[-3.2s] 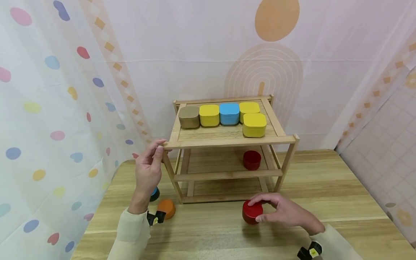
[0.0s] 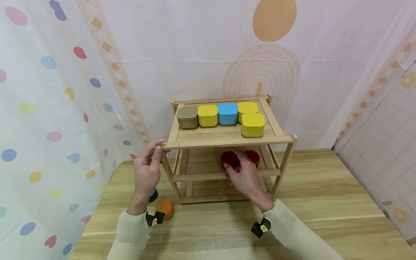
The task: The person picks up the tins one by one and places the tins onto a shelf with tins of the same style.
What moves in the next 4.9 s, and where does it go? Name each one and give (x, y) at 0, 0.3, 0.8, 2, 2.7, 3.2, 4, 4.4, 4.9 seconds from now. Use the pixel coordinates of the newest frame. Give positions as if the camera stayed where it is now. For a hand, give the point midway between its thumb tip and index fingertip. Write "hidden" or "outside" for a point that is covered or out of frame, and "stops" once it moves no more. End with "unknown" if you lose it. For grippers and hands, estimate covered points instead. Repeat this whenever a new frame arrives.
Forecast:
left hand: (154, 144) (154, 144) (154, 144) (154, 144) (154, 144) (154, 144) (153, 142) (146, 143) (138, 163)
right hand: (216, 156) (217, 156) (220, 155) (270, 146) (276, 132) (271, 133) stops

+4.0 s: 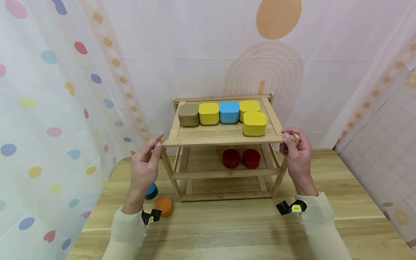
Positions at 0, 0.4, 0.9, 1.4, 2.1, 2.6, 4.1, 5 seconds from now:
left hand: (153, 140) (146, 141) (139, 160) (146, 182) (157, 200) (158, 202) (157, 203) (164, 202)

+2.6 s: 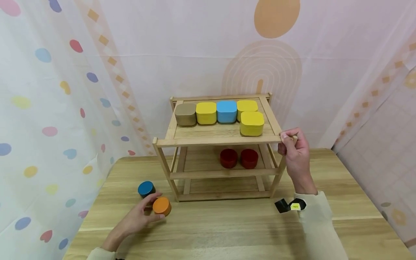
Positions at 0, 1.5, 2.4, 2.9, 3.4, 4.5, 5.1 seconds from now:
round orange tin: (162, 207) (160, 207) (166, 206) (174, 208) (182, 205) (198, 179) (202, 168)
left hand: (155, 202) (155, 203) (161, 203) (168, 205) (178, 202) (191, 177) (197, 166)

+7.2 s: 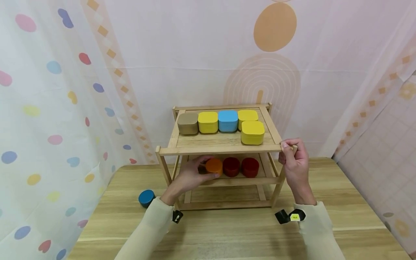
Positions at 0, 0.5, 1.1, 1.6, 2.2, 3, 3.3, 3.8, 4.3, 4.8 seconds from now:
left hand: (207, 165) (209, 165) (206, 165) (201, 169) (190, 181) (166, 191) (153, 192) (142, 190) stops

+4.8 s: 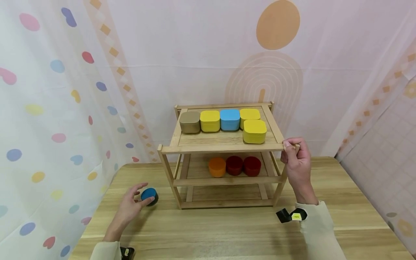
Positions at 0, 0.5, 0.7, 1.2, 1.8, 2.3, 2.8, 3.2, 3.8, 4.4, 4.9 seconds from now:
round dark blue tin: (150, 196) (149, 197) (150, 197) (149, 197) (149, 197) (148, 195) (150, 194) (149, 194) (149, 194) (154, 195) (164, 201)
left hand: (142, 189) (146, 190) (146, 191) (146, 193) (145, 192) (144, 191) (145, 189) (145, 189) (145, 189) (150, 191) (158, 196)

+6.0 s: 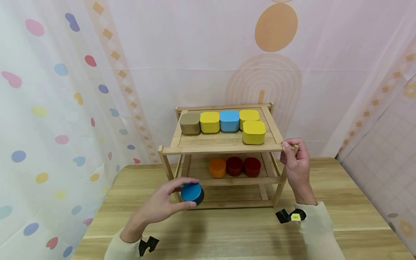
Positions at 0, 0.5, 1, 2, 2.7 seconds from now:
round dark blue tin: (192, 194) (199, 182) (200, 175) (200, 170) (200, 170)
left hand: (188, 191) (195, 180) (195, 172) (196, 167) (197, 167)

